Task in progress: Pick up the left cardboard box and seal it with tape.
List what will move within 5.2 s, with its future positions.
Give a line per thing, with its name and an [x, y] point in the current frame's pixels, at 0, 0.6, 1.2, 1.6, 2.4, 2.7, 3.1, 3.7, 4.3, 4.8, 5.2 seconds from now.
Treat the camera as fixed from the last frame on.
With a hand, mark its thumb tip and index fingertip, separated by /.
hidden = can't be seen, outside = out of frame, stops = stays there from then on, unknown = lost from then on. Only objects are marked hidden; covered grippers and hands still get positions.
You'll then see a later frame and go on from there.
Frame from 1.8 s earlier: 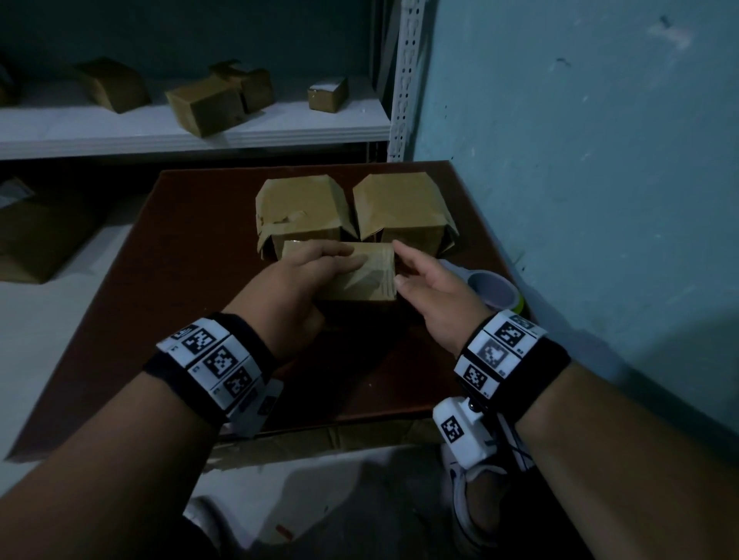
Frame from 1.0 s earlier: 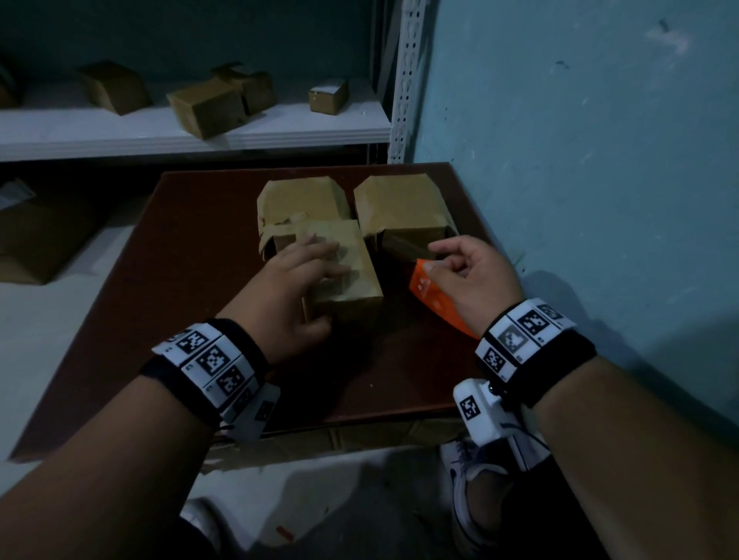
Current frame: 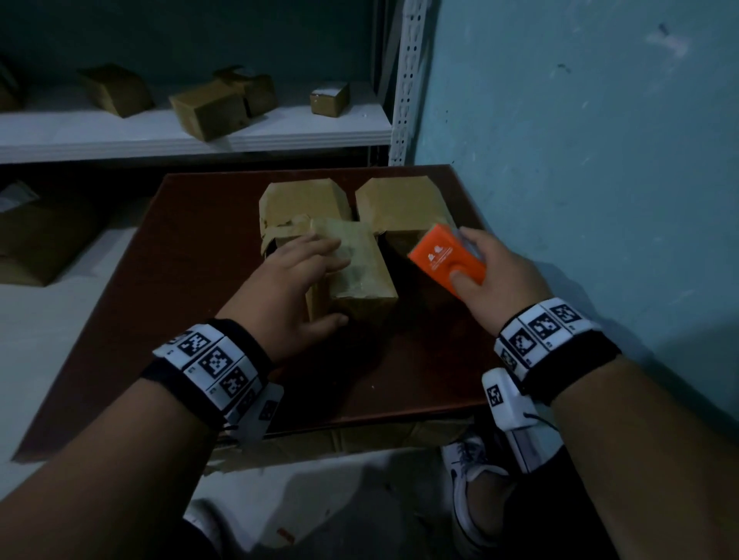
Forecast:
small rectangular cardboard box: [351, 274] [342, 275] [360, 271] [360, 271] [360, 271] [360, 271] [360, 268] [342, 254] [352, 256] [356, 262] [355, 262]
orange tape dispenser: [464, 268] [454, 270] [443, 287] [433, 298] [497, 303] [489, 303] [467, 295] [450, 279] [468, 271] [461, 274] [473, 269]
left hand: [341, 323]/[346, 260] [344, 323]/[351, 272] [349, 274]/[350, 240] [363, 277]/[362, 280] [346, 293]/[339, 299] [358, 298]/[344, 302] [345, 288]/[340, 267] [353, 287]/[322, 283] [376, 302]/[371, 265] [385, 303]/[366, 288] [379, 305]/[364, 281]
right hand: [453, 270]/[462, 227] [444, 273]/[441, 224] [433, 295]/[418, 235] [429, 306]/[411, 244] [477, 316]/[467, 263] [469, 316]/[459, 268] [445, 304]/[441, 262] [431, 291]/[427, 249] [444, 281]/[445, 242] [439, 289]/[436, 246] [443, 280]/[448, 241]

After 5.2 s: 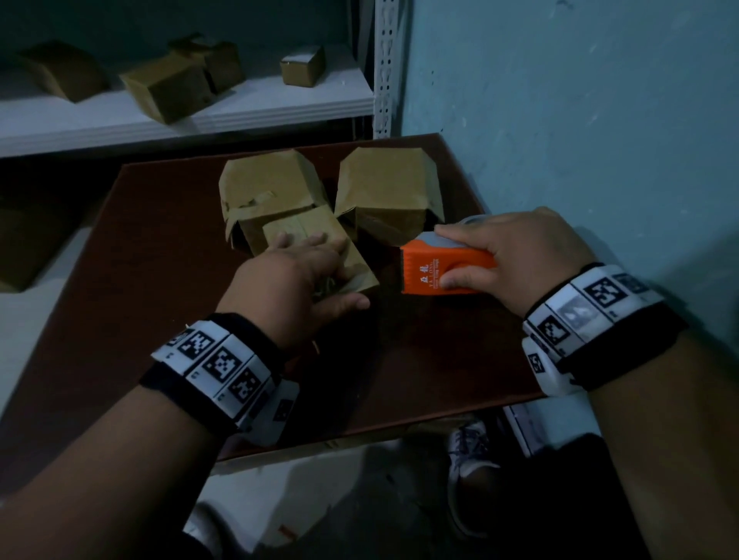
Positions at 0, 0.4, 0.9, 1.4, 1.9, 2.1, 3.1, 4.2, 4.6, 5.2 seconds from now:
small rectangular cardboard box: [323, 261] [322, 264] [321, 269] [320, 270] [322, 279] [322, 279] [313, 277] [298, 281] stops
orange tape dispenser: [462, 262] [460, 259] [447, 277] [451, 282] stops
left hand: [357, 307]/[340, 278] [357, 303]/[347, 259] [350, 284]/[340, 289] [346, 284]/[335, 291] [352, 348]/[335, 300] [350, 344]/[335, 297] [362, 345]/[336, 289] [264, 272]/[265, 255] [314, 291]/[267, 253] [336, 320]/[267, 250]
right hand: [428, 275]/[434, 226] [428, 264]/[450, 239] [418, 281]/[441, 248] [390, 279]/[399, 262] [382, 307]/[390, 309] [382, 302]/[385, 307] [355, 242]/[360, 236] [325, 267]/[333, 242] [328, 263]/[334, 235] [337, 262]/[343, 236]

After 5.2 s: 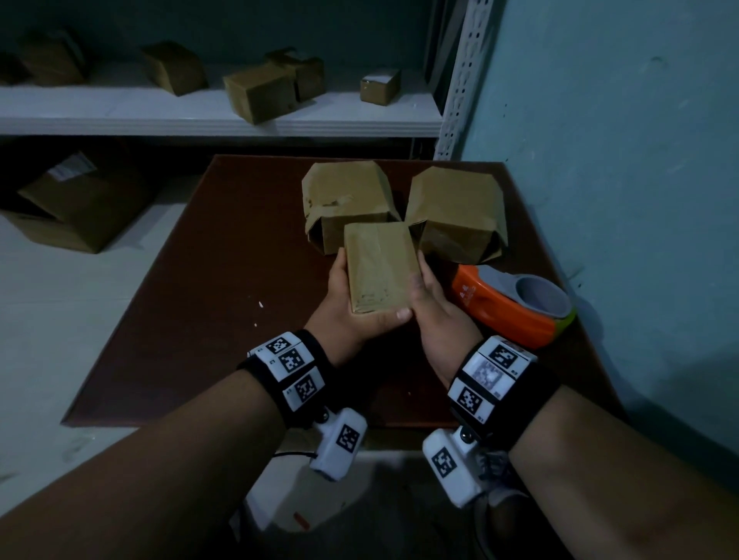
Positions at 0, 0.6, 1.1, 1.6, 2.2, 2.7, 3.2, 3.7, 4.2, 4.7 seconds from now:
small rectangular cardboard box: [382, 275] [385, 273] [385, 268] [380, 273] [380, 264] [377, 284] [383, 285] [391, 292] stops
orange tape dispenser: [513, 303] [513, 303] [513, 303] [513, 303] [513, 303] [513, 303] [513, 303] [513, 303] [512, 301] [528, 212]
left hand: [410, 316]/[344, 246] [407, 330]/[339, 234] [386, 278]/[343, 223] [378, 291]/[340, 213] [344, 221]/[337, 217] [340, 295]/[336, 246] [348, 307]/[346, 235] [357, 283]/[353, 247] [360, 280]/[358, 243] [358, 248]/[362, 240]
right hand: [419, 264]/[419, 243] [408, 266]/[412, 237] [400, 288]/[419, 238] [396, 302]/[420, 241] [391, 331]/[409, 224] [379, 352]/[389, 251] [398, 317]/[409, 245] [437, 288]/[447, 234] [492, 311]/[505, 268] [542, 191]/[535, 203]

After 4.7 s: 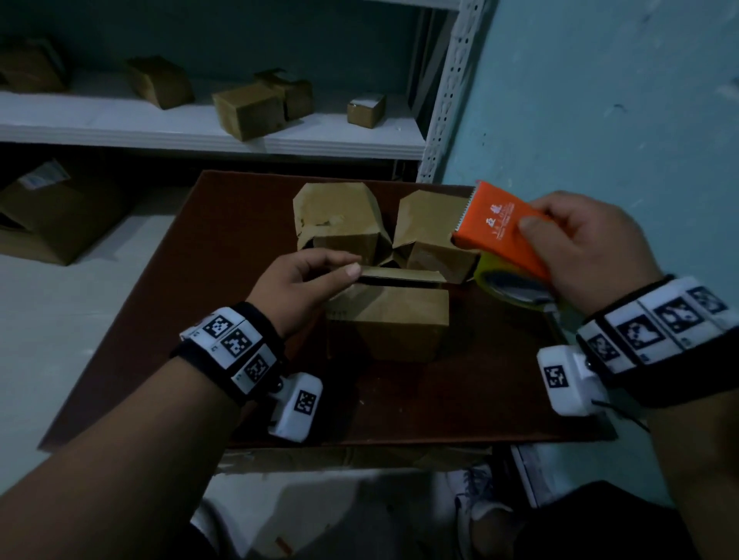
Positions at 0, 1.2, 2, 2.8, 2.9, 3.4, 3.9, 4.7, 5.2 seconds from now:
orange tape dispenser: [515, 242] [412, 236] [450, 258] [427, 271] [425, 271] [417, 276] [473, 273] [518, 288] [516, 319]
left hand: [355, 270]/[358, 262] [347, 241]/[334, 221] [314, 254]/[291, 241] [325, 301]/[305, 295] [322, 290]/[310, 281] [351, 247]/[339, 242] [362, 264]/[359, 267] [386, 278]/[359, 267] [387, 278]/[359, 268]
right hand: [527, 222]/[520, 232] [383, 199]/[413, 221] [412, 223]/[446, 237] [384, 240]/[433, 252] [382, 238]/[430, 252] [373, 242]/[422, 250] [435, 249]/[472, 256] [491, 264]/[517, 271] [473, 290]/[514, 285]

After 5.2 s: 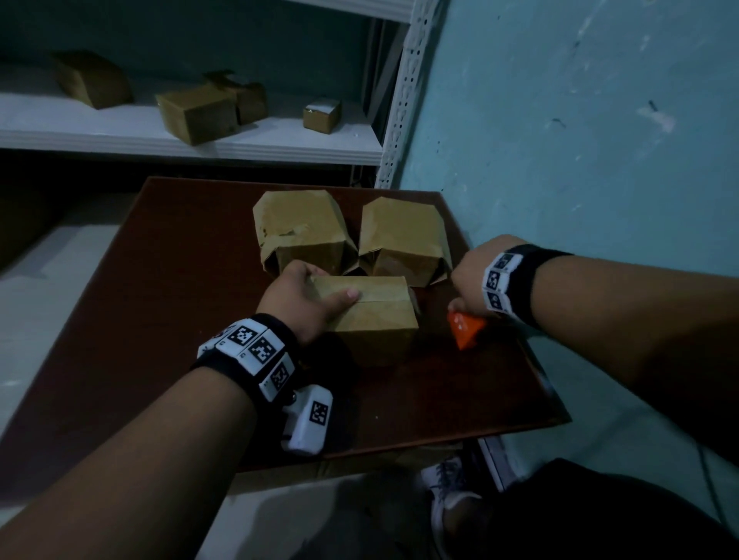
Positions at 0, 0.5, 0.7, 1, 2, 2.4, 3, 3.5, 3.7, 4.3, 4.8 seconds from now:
small rectangular cardboard box: [363, 318] [362, 318] [359, 325] [346, 336] [345, 330] [347, 328] [338, 329] [339, 329] [339, 329] [333, 328] [332, 315]
orange tape dispenser: [478, 318] [456, 310] [458, 320] stops
left hand: [356, 286]/[327, 276] [355, 286]/[326, 277] [352, 292]/[322, 282] [339, 300]/[310, 291] [337, 299]/[309, 291] [336, 297]/[309, 290] [297, 276]/[302, 267] [339, 291]/[311, 286] [332, 291]/[311, 292] [268, 265]/[286, 262] [291, 272]/[267, 283]
right hand: [438, 293]/[475, 286] [429, 296]/[456, 290] [428, 312]/[455, 296] [426, 270]/[444, 292] [393, 291]/[386, 289] [414, 259]/[396, 275] [370, 282]/[372, 269] [353, 287]/[358, 284] [351, 285]/[358, 288] [374, 282]/[363, 285] [387, 294]/[374, 290]

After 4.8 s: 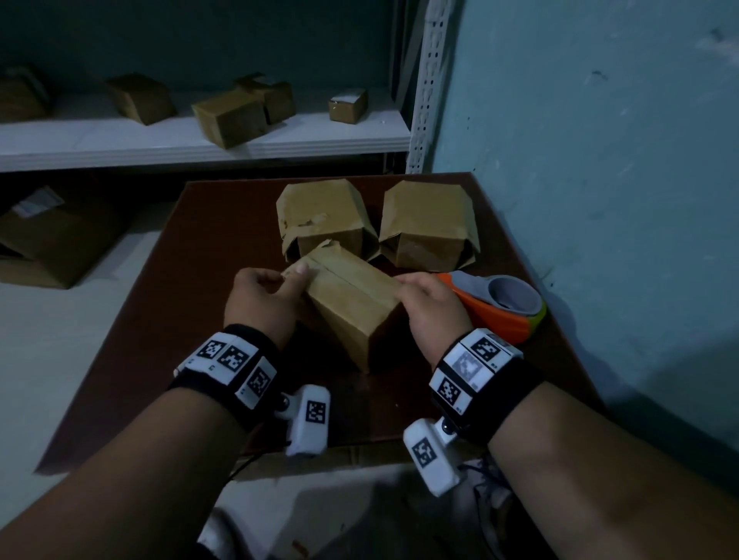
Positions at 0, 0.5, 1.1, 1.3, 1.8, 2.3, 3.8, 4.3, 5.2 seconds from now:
small rectangular cardboard box: [346, 303] [358, 294] [361, 296] [361, 296] [361, 296] [361, 296] [361, 296] [361, 296] [370, 281]
orange tape dispenser: [491, 305] [491, 305] [481, 304] [482, 303] [447, 282] [426, 304] [469, 311] [466, 305] [473, 299]
left hand: [304, 261]/[285, 274] [339, 283]/[329, 264] [330, 255]/[318, 251] [322, 260]/[313, 248] [357, 253]/[353, 224] [364, 274]/[355, 286] [320, 325]/[314, 333] [325, 316]/[294, 313] [413, 313]/[382, 260]
right hand: [403, 279]/[391, 277] [431, 254]/[430, 276] [452, 304]/[470, 272] [462, 298]/[471, 266] [458, 279]/[441, 236] [433, 297]/[412, 249] [454, 318]/[448, 272] [447, 313]/[449, 271] [456, 306]/[457, 267]

